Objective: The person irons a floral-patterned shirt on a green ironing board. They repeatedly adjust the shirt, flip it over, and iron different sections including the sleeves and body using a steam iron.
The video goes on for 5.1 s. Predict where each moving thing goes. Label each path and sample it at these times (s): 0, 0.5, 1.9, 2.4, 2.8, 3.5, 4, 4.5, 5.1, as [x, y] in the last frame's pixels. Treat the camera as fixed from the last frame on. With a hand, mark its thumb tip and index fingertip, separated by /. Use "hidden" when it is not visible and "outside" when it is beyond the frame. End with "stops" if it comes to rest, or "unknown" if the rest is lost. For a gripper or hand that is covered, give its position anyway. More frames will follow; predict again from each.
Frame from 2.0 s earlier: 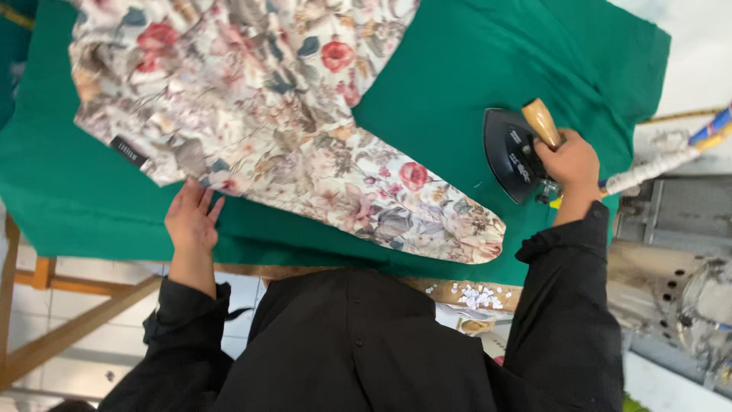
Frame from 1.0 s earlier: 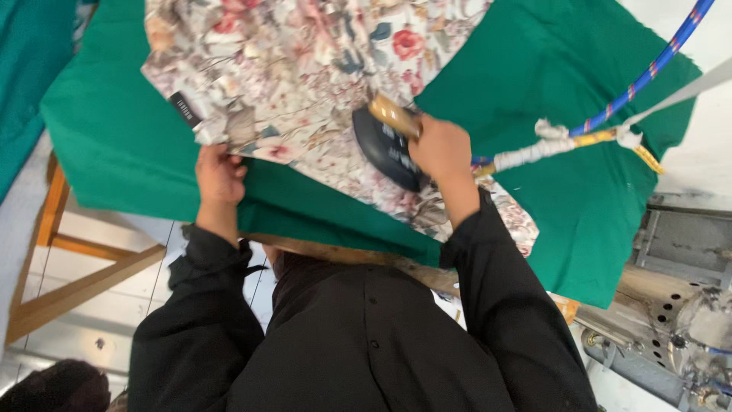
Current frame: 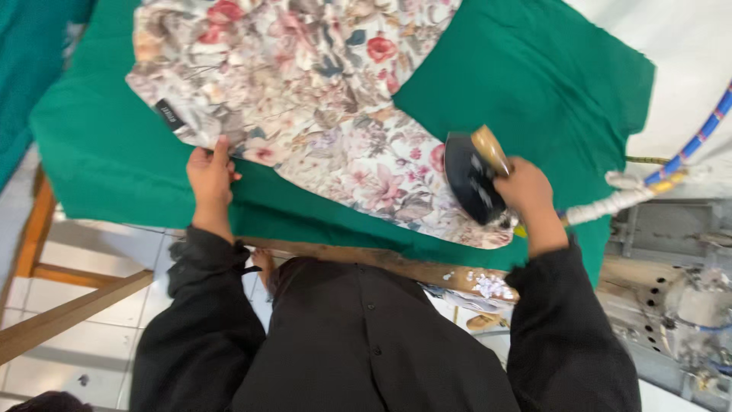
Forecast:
floral-patterned shirt: [297, 74] [272, 83] [231, 118] [247, 115] [358, 96] [410, 180] [431, 33] outside [333, 92]
black steam iron with wooden handle: [478, 175] [465, 223] [564, 157] stops
left hand: [225, 131]/[225, 140] [185, 138]/[188, 146] [111, 239]/[61, 246] [121, 234]/[61, 251] [289, 167]/[279, 123] [118, 187]/[88, 148] outside unknown
right hand: [500, 179]/[506, 162] [486, 233]/[481, 208] [362, 90]/[367, 65] [412, 157]/[414, 156] outside outside outside outside [454, 242]/[453, 240]

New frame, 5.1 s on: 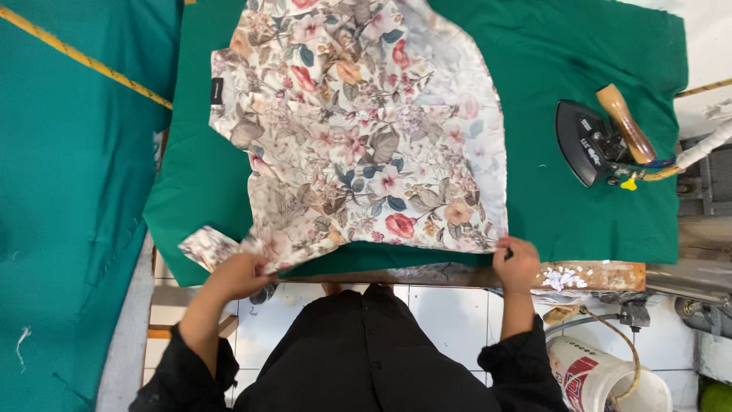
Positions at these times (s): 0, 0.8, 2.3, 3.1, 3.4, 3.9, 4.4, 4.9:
floral-patterned shirt: [360, 126] [360, 120] [349, 140] [331, 134] [331, 134] [338, 105] [333, 97] [321, 109]
black steam iron with wooden handle: [597, 140] [597, 140] [597, 140] [588, 124] [562, 137] [516, 174] [274, 154] [364, 157]
left hand: [265, 271]/[269, 262] [242, 141]/[208, 126] [250, 233]/[227, 216] [341, 252]/[350, 251] [298, 260]/[301, 253] [242, 190]/[224, 193] [255, 198]/[260, 215] [254, 204]/[249, 205]
right hand: [504, 239]/[502, 237] [465, 207]/[486, 185] [471, 219]/[494, 200] [623, 124]/[663, 97] [576, 134]/[599, 125] [521, 155]/[525, 155] [282, 139]/[292, 131] [373, 140]/[380, 128]

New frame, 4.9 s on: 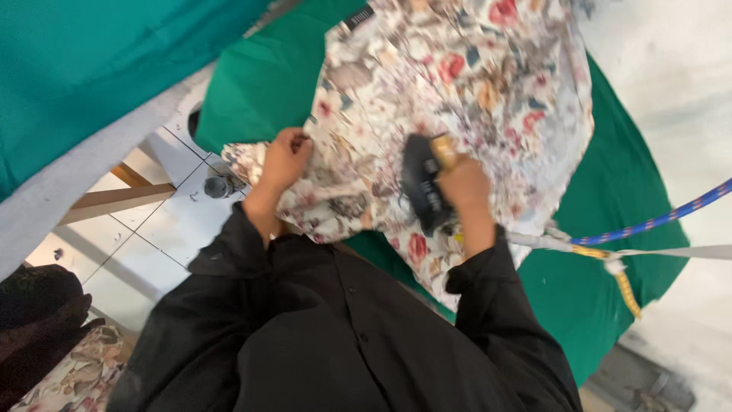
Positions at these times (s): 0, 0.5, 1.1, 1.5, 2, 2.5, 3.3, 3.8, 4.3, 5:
floral-patterned shirt: [440, 120] [443, 157] [443, 157] [443, 157] [443, 157] [443, 157] [443, 157] [445, 153] [422, 174] [398, 173]
black steam iron with wooden handle: [430, 181] [525, 253] [401, 236] [487, 267] [509, 275] [512, 306] [570, 269] [622, 291] stops
left hand: [312, 139]/[304, 134] [345, 218]/[349, 214] [276, 195]/[292, 192] [372, 279]/[382, 250] [388, 246]/[387, 238] [506, 235]/[502, 234] [297, 245]/[295, 236] [290, 142]/[279, 124] [267, 157]/[253, 147] [324, 95]/[329, 71]
right hand: [445, 172]/[457, 167] [532, 242]/[546, 235] [381, 240]/[390, 225] [489, 268]/[493, 264] [496, 274]/[499, 256] [465, 313]/[470, 290] [559, 267]/[572, 263] [465, 288]/[477, 284] [440, 323]/[437, 330] [458, 233]/[466, 235]

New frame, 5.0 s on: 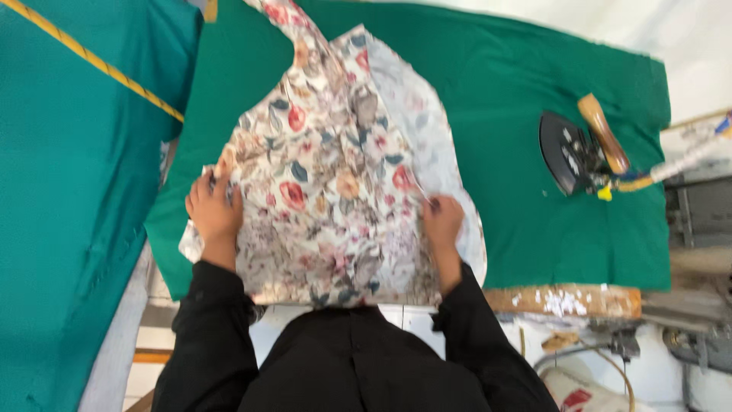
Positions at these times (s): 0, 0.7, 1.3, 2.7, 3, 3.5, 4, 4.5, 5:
floral-patterned shirt: [332, 195] [318, 193] [341, 213] [339, 221] [360, 191] [360, 200] [353, 197] [350, 196] [355, 200]
left hand: [239, 185]/[227, 165] [221, 195]/[196, 176] [265, 161]/[230, 143] [58, 119]/[40, 106] [233, 10]/outside [239, 129]/[232, 128] [225, 233]/[197, 223] [222, 245]/[186, 229] [216, 247]/[185, 230]
right hand: [426, 202]/[434, 198] [381, 88]/[387, 96] [470, 263]/[469, 259] [680, 162]/[668, 163] [491, 107]/[501, 82] [456, 138]/[472, 117] [482, 245]/[495, 244] [465, 284]/[475, 289] [502, 301]/[513, 293]

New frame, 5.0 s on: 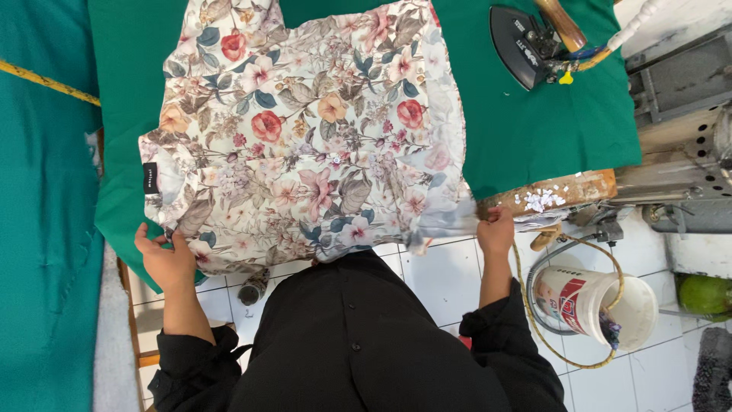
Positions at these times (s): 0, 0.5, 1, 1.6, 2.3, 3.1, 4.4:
floral-patterned shirt: [309, 143] [307, 146] [302, 150] [293, 146] [296, 148] stops
black steam iron with wooden handle: [532, 42] [532, 42] [532, 42] [532, 42] [508, 45] [450, 42] [520, 24]
left hand: [179, 228]/[139, 218] [307, 184]/[301, 163] [454, 145]/[458, 141] [434, 165]/[439, 132] [390, 225]/[395, 209] [362, 198]/[359, 180] [312, 160]/[312, 150]
right hand: [481, 211]/[490, 201] [455, 228]/[465, 230] [441, 291]/[446, 294] [429, 215]/[437, 224] [512, 52]/[524, 36] [464, 46]/[471, 37] [430, 63]/[423, 64]

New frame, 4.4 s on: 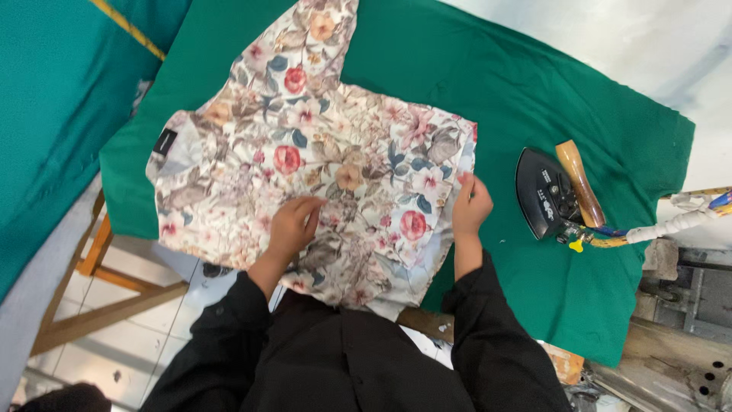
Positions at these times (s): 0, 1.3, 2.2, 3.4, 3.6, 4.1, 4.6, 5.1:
floral-patterned shirt: [320, 189] [323, 221] [322, 190] [337, 183] [326, 179] [308, 183] stops
black steam iron with wooden handle: [555, 192] [555, 192] [551, 190] [249, 131] [241, 106] [334, 153] [469, 155] [432, 227]
left hand: [319, 206]/[324, 199] [417, 118]/[421, 99] [216, 344]/[218, 346] [220, 136]/[219, 132] [218, 131]/[214, 125] [252, 209]/[236, 174] [209, 291]/[203, 275] [367, 285]/[378, 247]
right hand: [469, 174]/[464, 172] [434, 180]/[452, 158] [568, 179]/[594, 160] [304, 131]/[303, 114] [294, 111]/[299, 84] [376, 155]/[381, 143] [494, 150]/[502, 139] [457, 217]/[455, 202]

